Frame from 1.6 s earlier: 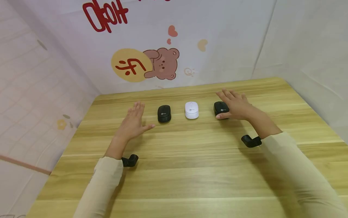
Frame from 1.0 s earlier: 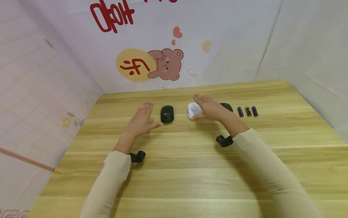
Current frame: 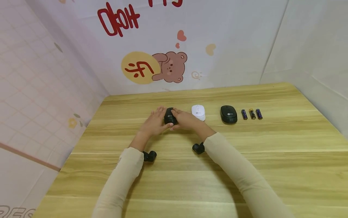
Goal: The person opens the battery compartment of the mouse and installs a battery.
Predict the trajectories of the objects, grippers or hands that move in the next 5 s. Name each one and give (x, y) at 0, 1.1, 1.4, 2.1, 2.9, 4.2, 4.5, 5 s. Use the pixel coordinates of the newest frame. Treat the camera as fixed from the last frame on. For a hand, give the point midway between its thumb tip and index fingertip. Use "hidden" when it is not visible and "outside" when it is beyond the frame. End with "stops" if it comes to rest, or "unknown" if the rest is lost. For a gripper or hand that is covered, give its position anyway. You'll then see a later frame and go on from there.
black wireless mouse: (171, 116) (170, 116) (170, 115) (173, 112) (180, 120) stops
left hand: (169, 116) (167, 118) (167, 116) (169, 112) (178, 116) stops
right hand: (171, 120) (172, 119) (172, 117) (176, 110) (182, 111) (181, 115) stops

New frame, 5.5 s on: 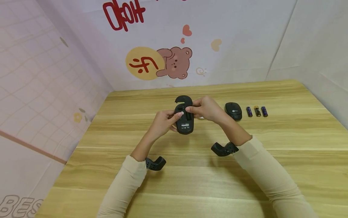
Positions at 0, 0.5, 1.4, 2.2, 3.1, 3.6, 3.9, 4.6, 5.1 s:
black wireless mouse: (184, 119) (184, 118) (182, 120) (170, 115) (169, 113) (170, 113) (170, 114) (170, 113) (173, 114)
black battery cover: (185, 101) (186, 98) (187, 94) (185, 98) (181, 116) (182, 118) (182, 118) (182, 120) hidden
left hand: (183, 115) (182, 113) (181, 116) (168, 112) (167, 109) (168, 109) (168, 110) (169, 109) (171, 110)
right hand: (187, 111) (186, 107) (189, 100) (187, 103) (181, 121) (181, 124) (182, 124) (182, 126) (185, 121)

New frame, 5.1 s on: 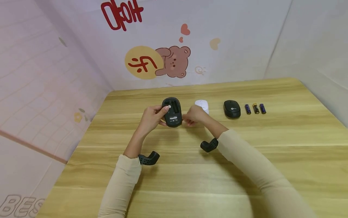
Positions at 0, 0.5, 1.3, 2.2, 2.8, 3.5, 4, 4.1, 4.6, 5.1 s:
black wireless mouse: (172, 113) (176, 113) (178, 113) (178, 114) (178, 115) (181, 116) (180, 117) (181, 117) (183, 118) (185, 120)
blue AA battery: (248, 109) (248, 109) (248, 109) (248, 109) (247, 110) (243, 105) (230, 101) (226, 101) (214, 98) (199, 101)
left hand: (170, 108) (174, 109) (177, 110) (176, 111) (177, 112) (178, 113) (179, 114) (179, 114) (181, 115) (184, 117)
right hand: (184, 120) (204, 100) (237, 96) (251, 108) (249, 109) (248, 105) (231, 101) (228, 100) (215, 97) (200, 99)

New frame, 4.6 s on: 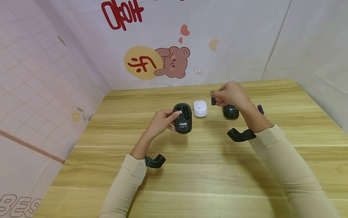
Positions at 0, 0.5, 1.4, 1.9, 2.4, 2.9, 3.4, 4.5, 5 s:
blue AA battery: (213, 98) (199, 101) (189, 110) (190, 113) stops
right hand: (214, 97) (199, 98) (190, 106) (190, 111) (191, 112) (191, 112) (190, 108) (187, 109) (187, 110)

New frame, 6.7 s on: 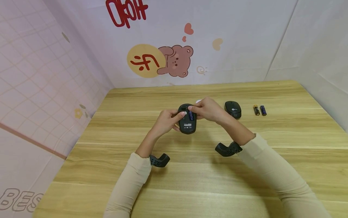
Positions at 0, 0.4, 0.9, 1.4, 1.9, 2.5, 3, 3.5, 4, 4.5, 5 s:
black wireless mouse: (187, 119) (188, 119) (187, 118) (187, 118) (186, 118) (183, 118) (177, 117) (168, 115) (163, 116) stops
blue AA battery: (191, 114) (191, 114) (192, 114) (191, 114) (191, 113) (187, 113) (180, 113) (169, 111) (166, 112) stops
left hand: (186, 115) (187, 115) (187, 115) (186, 113) (184, 111) (180, 112) (173, 111) (163, 109) (159, 111) stops
right hand: (190, 110) (190, 110) (190, 111) (190, 110) (190, 109) (195, 105) (199, 103) (201, 104) (203, 104) (204, 105) (209, 105)

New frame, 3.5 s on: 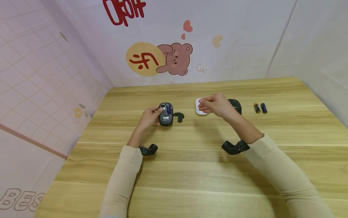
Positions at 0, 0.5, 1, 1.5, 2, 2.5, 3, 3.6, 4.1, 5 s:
left hand: (162, 108) (159, 109) (159, 110) (158, 110) (156, 108) (172, 103) (185, 104) (194, 112) (196, 111) (196, 104)
right hand: (200, 102) (203, 103) (204, 104) (208, 103) (211, 102) (212, 102) (210, 103) (208, 106) (206, 107) (205, 102)

